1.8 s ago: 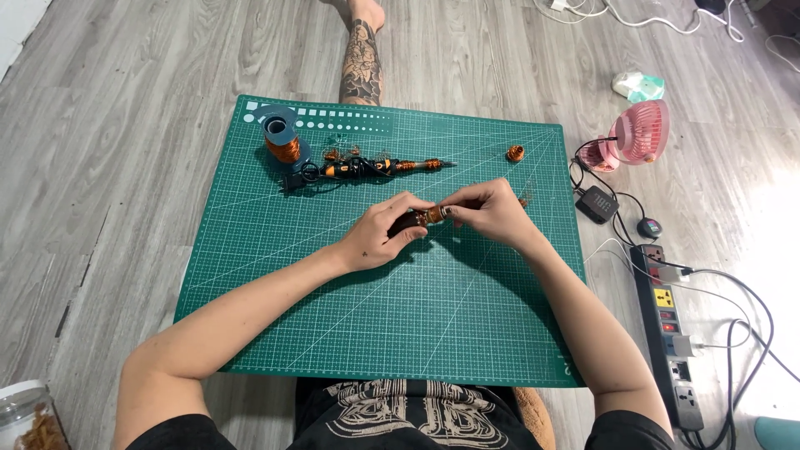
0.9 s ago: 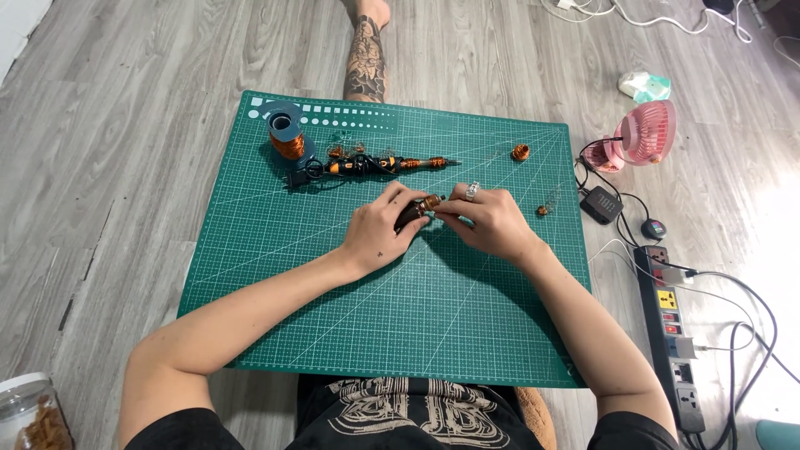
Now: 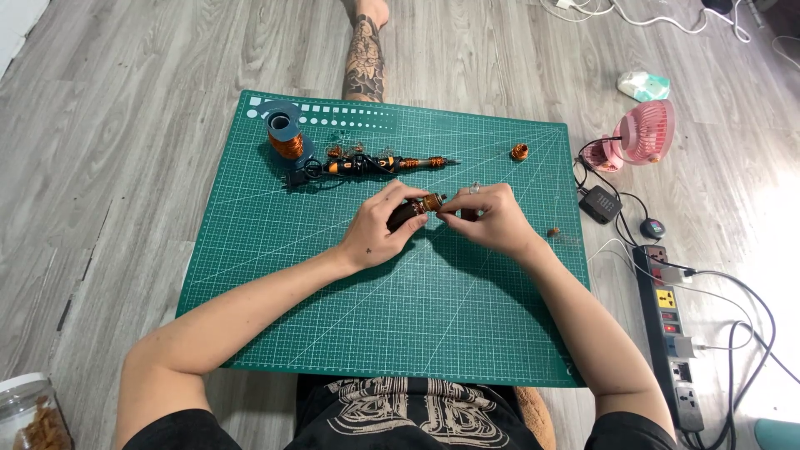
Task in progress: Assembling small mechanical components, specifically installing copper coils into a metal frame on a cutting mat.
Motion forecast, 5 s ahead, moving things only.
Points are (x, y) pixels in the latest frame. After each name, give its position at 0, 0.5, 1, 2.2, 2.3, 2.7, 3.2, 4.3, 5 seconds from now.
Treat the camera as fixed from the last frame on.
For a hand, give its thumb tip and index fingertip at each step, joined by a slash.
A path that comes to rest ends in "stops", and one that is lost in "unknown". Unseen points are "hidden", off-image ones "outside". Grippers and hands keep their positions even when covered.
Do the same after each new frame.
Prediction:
dark cylindrical motor rotor with copper windings: (416, 209) (424, 230) (417, 220) (423, 230) (425, 232) (417, 216) (415, 209) (411, 204) (422, 226)
small loose tangle of copper wire: (554, 233) (575, 265) (567, 264) (574, 259) (581, 253) (568, 249) (565, 250) hidden hidden
left hand: (427, 214)/(428, 196) (435, 239)/(435, 219) (428, 225)/(430, 206) (436, 236)/(433, 219) (436, 241)/(434, 221) (428, 225)/(430, 205) (426, 215)/(426, 196) (422, 211)/(422, 191) (432, 235)/(433, 211)

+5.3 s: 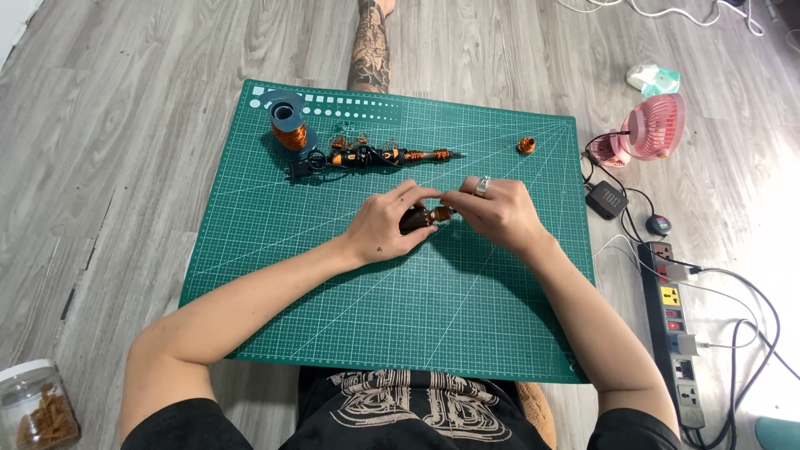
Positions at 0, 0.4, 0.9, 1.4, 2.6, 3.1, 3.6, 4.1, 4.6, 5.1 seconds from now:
dark cylindrical motor rotor with copper windings: (425, 217) (420, 203) (415, 197) (424, 216) (422, 204) (418, 202) (432, 224) (435, 231) (431, 219) (426, 209)
left hand: (435, 225)/(439, 196) (429, 210)/(433, 192) (424, 203)/(424, 184) (436, 225)/(439, 205) (430, 210)/(434, 192) (430, 206)/(430, 188) (439, 227)/(443, 212) (440, 238)/(451, 228) (434, 222)/(441, 205) (430, 216)/(433, 195)
right hand: (451, 191)/(447, 200) (445, 200)/(448, 206) (450, 203)/(446, 207) (451, 204)/(446, 203) (449, 208)/(447, 210) (449, 208)/(444, 208) (452, 216)/(448, 214) (455, 212)/(454, 212) (449, 213)/(451, 215) (453, 218)/(450, 216)

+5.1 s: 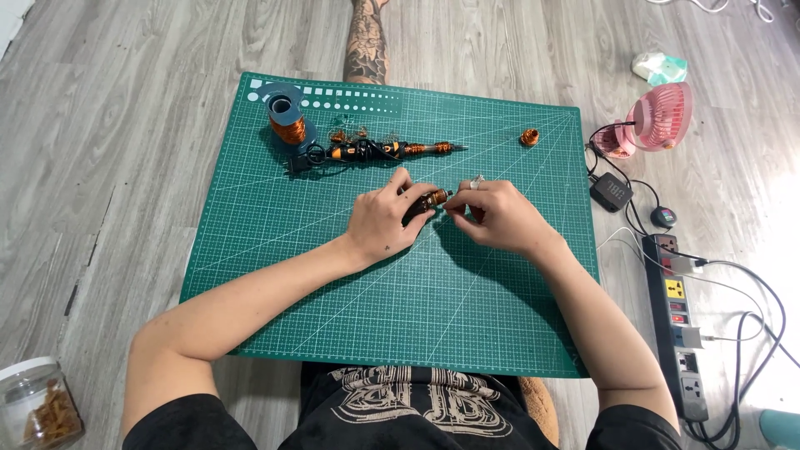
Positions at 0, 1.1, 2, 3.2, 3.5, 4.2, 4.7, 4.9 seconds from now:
dark cylindrical motor rotor with copper windings: (426, 204) (421, 200) (428, 220) (433, 227) (435, 222) (426, 201) (421, 200) (426, 208)
left hand: (431, 210)/(433, 190) (428, 206)/(430, 187) (439, 231)/(442, 204) (442, 232)/(446, 219) (441, 227)/(441, 215) (432, 208)/(436, 189) (435, 205)/(438, 186) (440, 218)/(444, 198)
right hand: (453, 213)/(450, 210) (454, 210)/(444, 209) (451, 194)/(453, 197) (459, 215)/(453, 214) (454, 203)/(454, 204) (452, 207)/(452, 210) (455, 206)/(448, 206) (460, 205)/(450, 200)

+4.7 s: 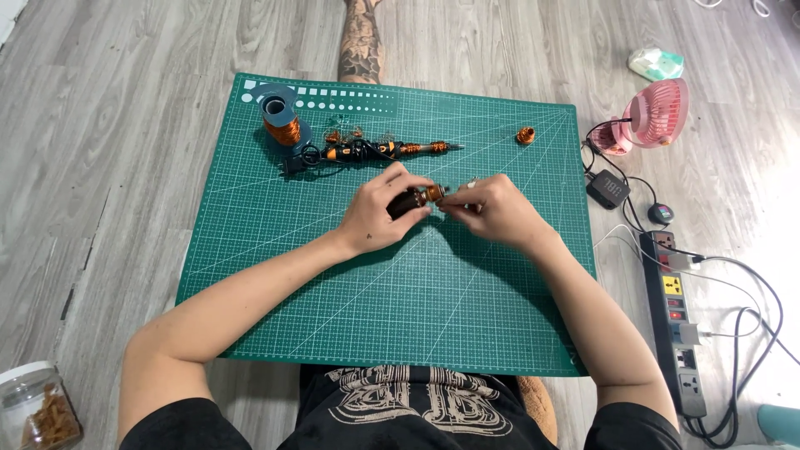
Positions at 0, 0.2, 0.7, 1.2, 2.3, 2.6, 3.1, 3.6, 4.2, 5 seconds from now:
dark cylindrical motor rotor with copper windings: (416, 199) (421, 207) (423, 208) (417, 195) (408, 187) (412, 195) (427, 215) (410, 193) (427, 220) (415, 198)
left hand: (430, 204)/(432, 185) (435, 217)/(438, 197) (434, 216)/(436, 189) (426, 203)/(426, 182) (418, 191)/(420, 172) (425, 200)/(427, 179) (433, 225)/(435, 201) (420, 198)/(420, 183) (434, 231)/(437, 188) (428, 201)/(432, 180)
right hand: (450, 204)/(443, 205) (455, 203)/(444, 199) (447, 191)/(447, 196) (441, 202)/(443, 205) (446, 202)/(440, 206) (449, 202)/(443, 204) (445, 189)/(451, 196) (448, 195)/(449, 203) (456, 180)/(453, 185) (448, 201)/(440, 204)

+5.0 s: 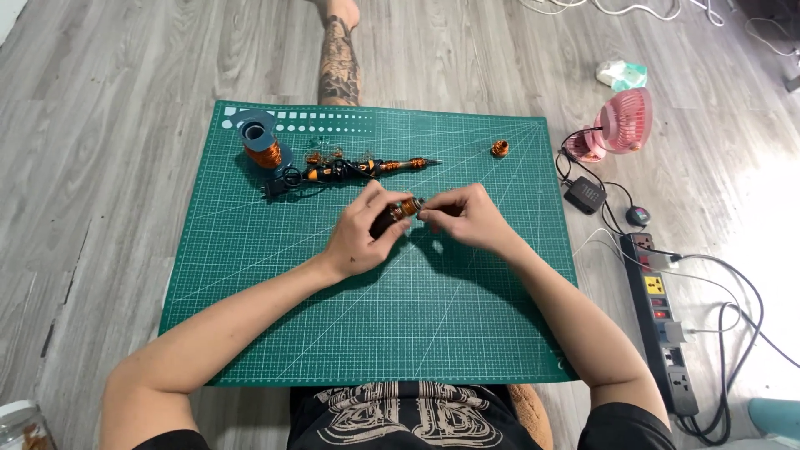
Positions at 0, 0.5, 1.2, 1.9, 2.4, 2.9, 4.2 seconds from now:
dark cylindrical motor rotor with copper windings: (395, 212) (391, 208) (391, 211) (385, 202) (383, 205) (394, 212) (401, 235)
left hand: (408, 215)/(410, 194) (406, 215)/(410, 193) (406, 212)/(402, 197) (398, 205)/(394, 188) (398, 202)/(395, 190) (402, 211)/(404, 200) (413, 247)/(411, 219)
right hand: (427, 214)/(420, 218) (427, 215)/(423, 214) (416, 223)/(416, 226) (416, 217)/(416, 221) (416, 222)/(418, 226) (412, 227)/(412, 235) (421, 217)/(418, 217)

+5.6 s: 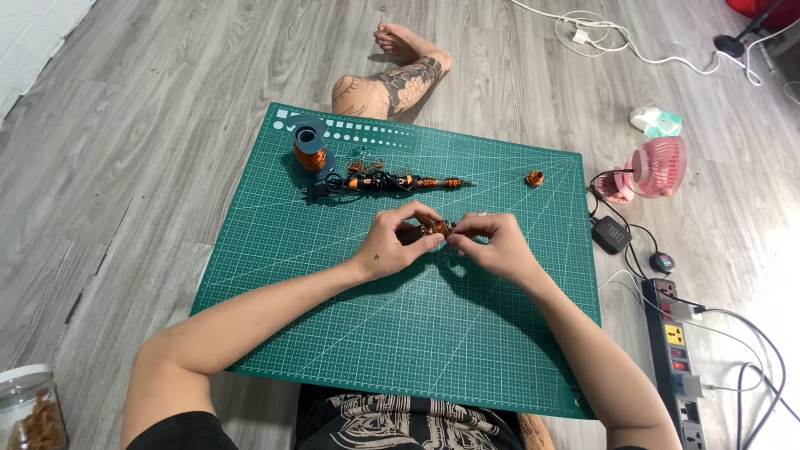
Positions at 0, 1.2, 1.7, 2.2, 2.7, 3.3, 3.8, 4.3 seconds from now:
dark cylindrical motor rotor with copper windings: (424, 230) (435, 249) (432, 245) (419, 223) (412, 208) (408, 201) (415, 207) (434, 264)
left hand: (443, 235)/(441, 220) (449, 264)/(446, 237) (451, 257)/(449, 240) (435, 228)/(430, 217) (426, 211)/(421, 201) (421, 201)/(414, 191) (424, 208)/(421, 199) (443, 274)/(445, 257)
right hand: (452, 240)/(449, 241) (455, 225)/(455, 230) (451, 225)/(448, 225) (449, 226)/(434, 220) (446, 235)/(446, 224) (450, 250)/(453, 258) (475, 231)/(466, 235) (463, 231)/(456, 227)

